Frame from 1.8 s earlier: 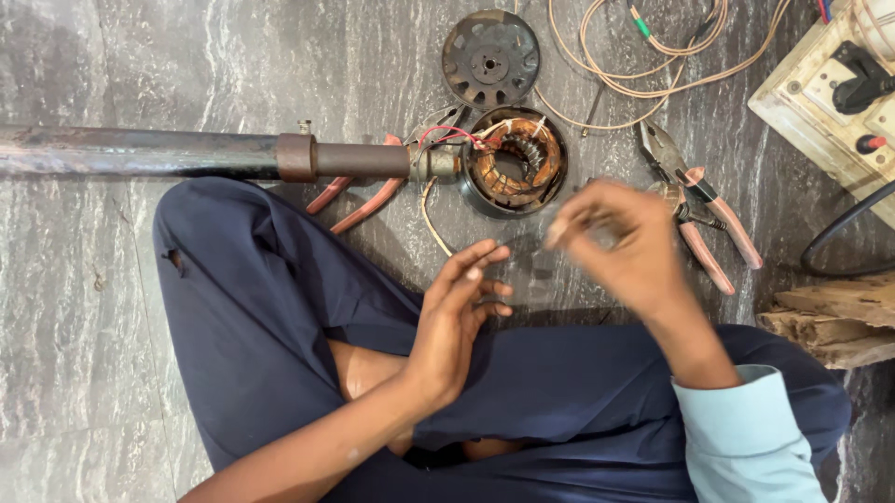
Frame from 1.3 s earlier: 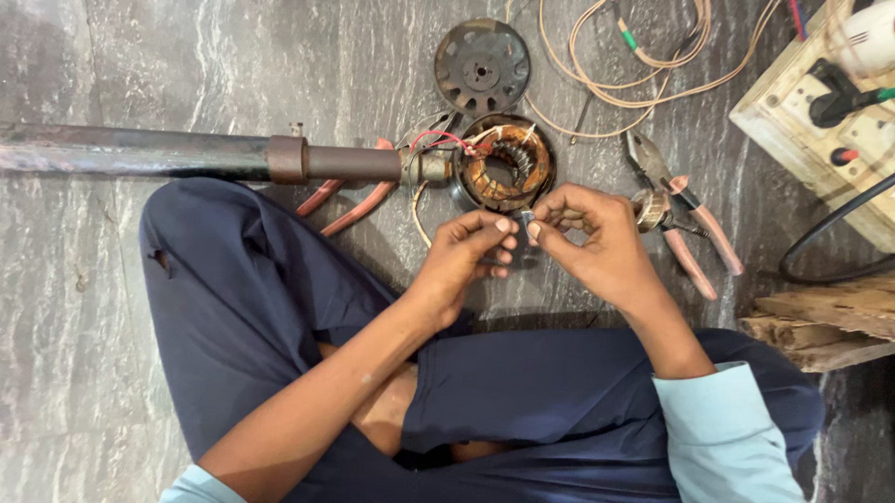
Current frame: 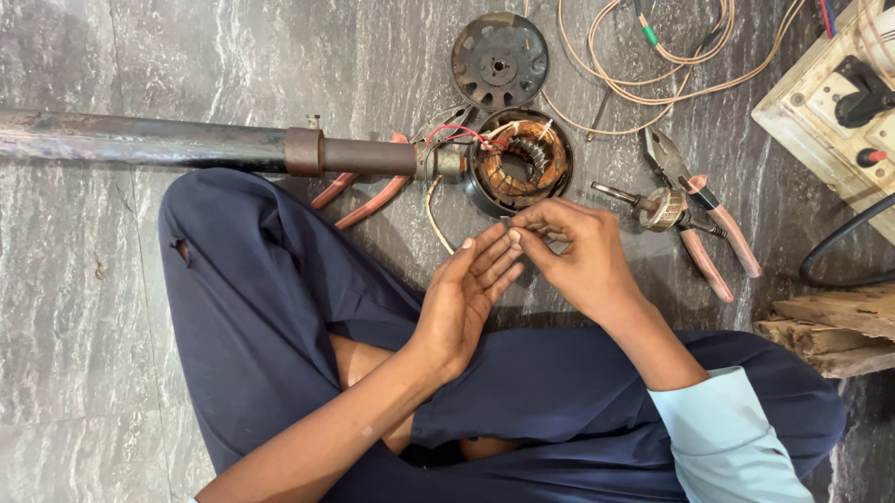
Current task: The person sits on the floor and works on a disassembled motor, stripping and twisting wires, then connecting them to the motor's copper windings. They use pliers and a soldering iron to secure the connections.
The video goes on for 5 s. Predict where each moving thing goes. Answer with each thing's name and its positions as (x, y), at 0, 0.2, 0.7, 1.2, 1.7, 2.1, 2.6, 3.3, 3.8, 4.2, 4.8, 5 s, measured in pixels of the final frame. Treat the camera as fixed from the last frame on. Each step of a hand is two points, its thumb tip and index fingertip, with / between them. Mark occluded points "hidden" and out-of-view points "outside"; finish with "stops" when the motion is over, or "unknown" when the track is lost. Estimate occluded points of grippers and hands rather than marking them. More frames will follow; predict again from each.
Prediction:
small razor blade: (508, 224) (506, 224) (523, 213) (514, 215) (495, 246) (544, 210) (534, 249) (534, 207) (526, 211) (524, 216) (521, 217) (516, 218)
left hand: (470, 239)/(506, 227) (471, 239)/(508, 231) (471, 232)/(513, 221) (476, 233)/(515, 222) (458, 263)/(496, 249) (439, 246)/(473, 235) (516, 203)/(563, 215) (511, 215)/(533, 217) (498, 224)/(521, 222) (514, 239)/(519, 234) (508, 227)/(523, 231) (492, 220)/(509, 215)
right hand: (520, 232)/(519, 220) (521, 233)/(518, 222) (530, 219)/(532, 215) (524, 224)/(528, 215) (506, 250)/(501, 240) (553, 222)/(547, 213) (554, 259)/(550, 248) (550, 218)/(548, 205) (541, 218)/(538, 206) (539, 224)/(537, 212) stops

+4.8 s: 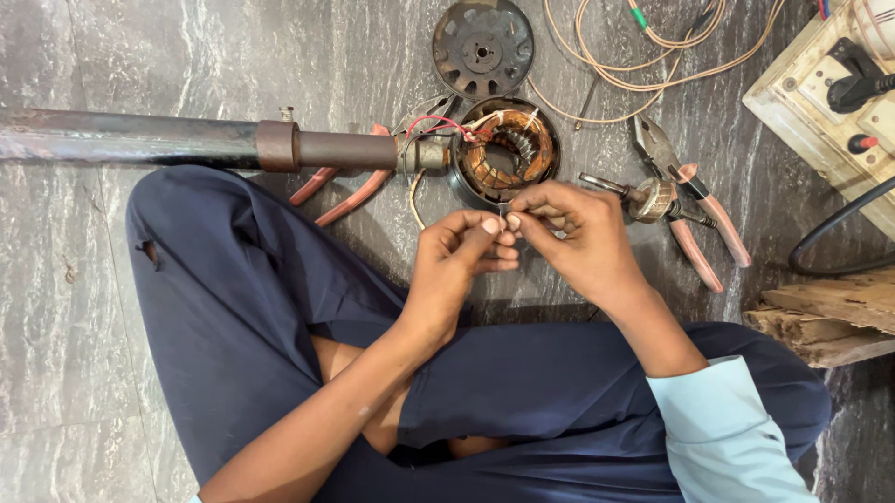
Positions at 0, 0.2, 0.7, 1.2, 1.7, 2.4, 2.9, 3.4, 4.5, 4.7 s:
small razor blade: (505, 212) (500, 213) (509, 206) (509, 212) (496, 245) (573, 195) (544, 203) (560, 188) (560, 178) (550, 181)
thin black lead wire: (501, 224) (492, 223) (500, 226) (499, 235) (488, 263) (463, 244) (502, 235) hidden hidden hidden
left hand: (492, 223)/(508, 226) (475, 216)/(493, 210) (494, 238)/(508, 199) (500, 253)/(508, 203) (486, 280)/(496, 232) (477, 242)/(485, 210) (504, 238)/(509, 191) (524, 213)/(535, 187) (532, 192)/(521, 186) (534, 188)/(521, 184)
right hand: (519, 219)/(515, 206) (519, 219)/(515, 209) (521, 211)/(523, 205) (520, 220)/(520, 212) (509, 249)/(505, 239) (579, 205)/(576, 203) (549, 214)/(555, 212) (566, 198)/(571, 195) (564, 190)/(569, 183) (557, 194)/(559, 185)

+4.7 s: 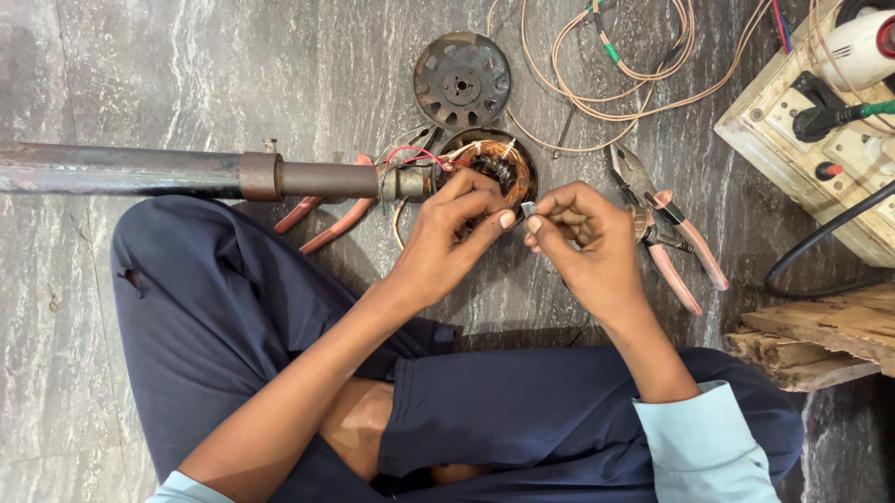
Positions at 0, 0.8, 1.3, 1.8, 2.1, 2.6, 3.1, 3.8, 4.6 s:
small razor blade: (529, 210) (533, 194) (520, 196) (544, 176) (559, 164) (585, 143) (576, 148) (556, 166) (557, 163)
left hand: (512, 219)/(500, 214) (490, 180)/(510, 183) (500, 196)/(511, 183) (506, 205)/(518, 189) (509, 208)/(527, 179) (504, 206)/(500, 146) (515, 194)/(514, 175) (521, 197)/(521, 195) (514, 224)/(501, 226)
right hand: (536, 222)/(537, 214) (538, 208)/(542, 202) (527, 204)/(532, 194) (524, 201)/(530, 186) (535, 193)/(540, 181) (588, 155)/(595, 153) (579, 157)/(576, 156) (555, 180)/(558, 176) (560, 168)/(552, 172)

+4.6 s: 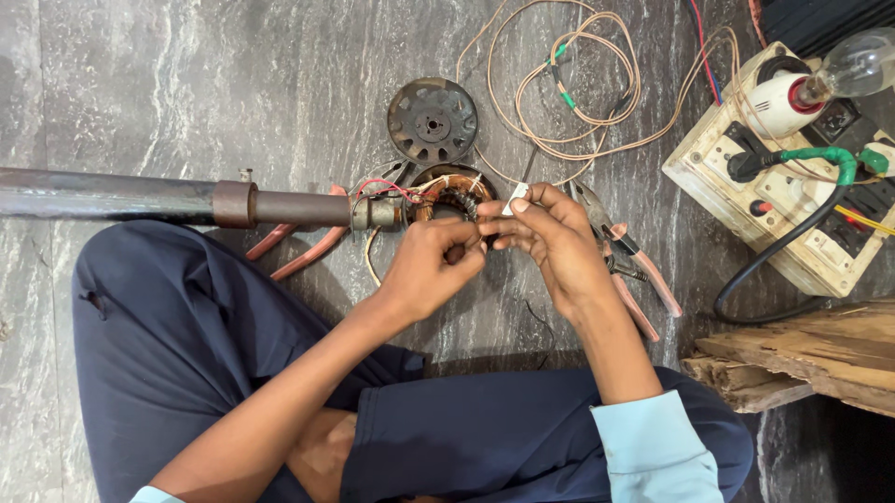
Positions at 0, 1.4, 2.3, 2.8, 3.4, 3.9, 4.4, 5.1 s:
small razor blade: (516, 197) (521, 230) (496, 245) (495, 251) (572, 186) (524, 188) (498, 145) (456, 162)
left hand: (478, 253)/(466, 255) (479, 254)/(473, 247) (484, 266)/(492, 240) (488, 265)/(500, 237) (418, 230)/(432, 234) (435, 274)/(422, 268) (405, 140)/(404, 129) (437, 161)/(430, 161)
right hand: (519, 201)/(512, 205) (517, 240)/(521, 236) (503, 247)/(515, 241) (503, 248)/(516, 244) (571, 195)/(583, 190) (527, 194)/(524, 174) (499, 153)/(497, 134) (464, 164)/(464, 158)

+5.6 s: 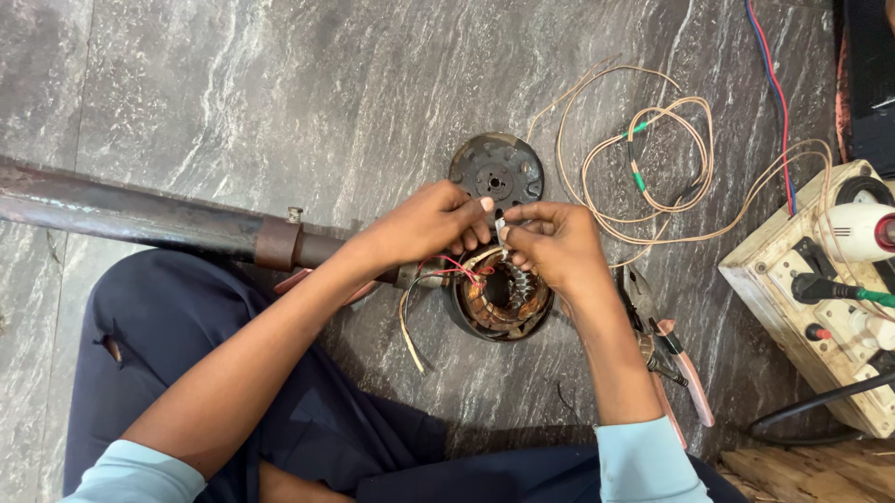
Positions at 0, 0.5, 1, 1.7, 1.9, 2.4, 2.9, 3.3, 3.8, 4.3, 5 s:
left hand: (491, 202)/(480, 238) (490, 195)/(482, 238) (490, 189)/(484, 237) (478, 178)/(483, 234) (474, 174)/(483, 233) (468, 171)/(483, 232) (466, 173)/(482, 231) (466, 170)/(476, 221) (475, 183)/(473, 235) (480, 184)/(477, 237) (470, 176)/(482, 233)
right hand: (509, 235)/(507, 216) (506, 237)/(502, 221) (499, 233)/(497, 214) (496, 232)/(490, 216) (496, 232)/(490, 214) (496, 233)/(491, 214) (498, 231)/(493, 211) (518, 229)/(516, 207) (496, 238)/(495, 221) (494, 238)/(493, 219) (494, 234)/(490, 212)

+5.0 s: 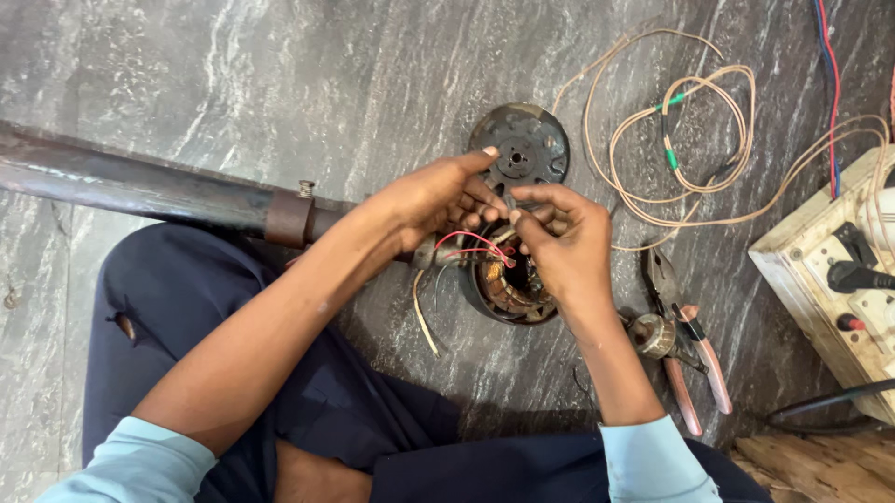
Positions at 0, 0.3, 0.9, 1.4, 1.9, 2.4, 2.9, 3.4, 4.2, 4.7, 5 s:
small razor blade: (509, 204) (509, 205) (678, 225) (695, 223) (672, 206) (649, 189) stops
coiled beige wire with green tape: (680, 136) (680, 136) (680, 136) (680, 136) (680, 136) (680, 136) (680, 136) (670, 100) (631, 110) (649, 113) (683, 76)
left hand: (493, 153)/(503, 215) (495, 154)/(503, 215) (484, 147)/(489, 192) (430, 65)/(436, 107) (508, 137)/(508, 182) (631, 326)/(642, 310) (657, 122)/(655, 108) (619, 9)/(594, 6) (582, 24)/outside outside outside
right hand: (517, 216)/(513, 192) (513, 214)/(513, 190) (685, 222)/(688, 200) (727, 216)/(721, 203) (706, 215)/(720, 200) outside outside outside outside outside outside

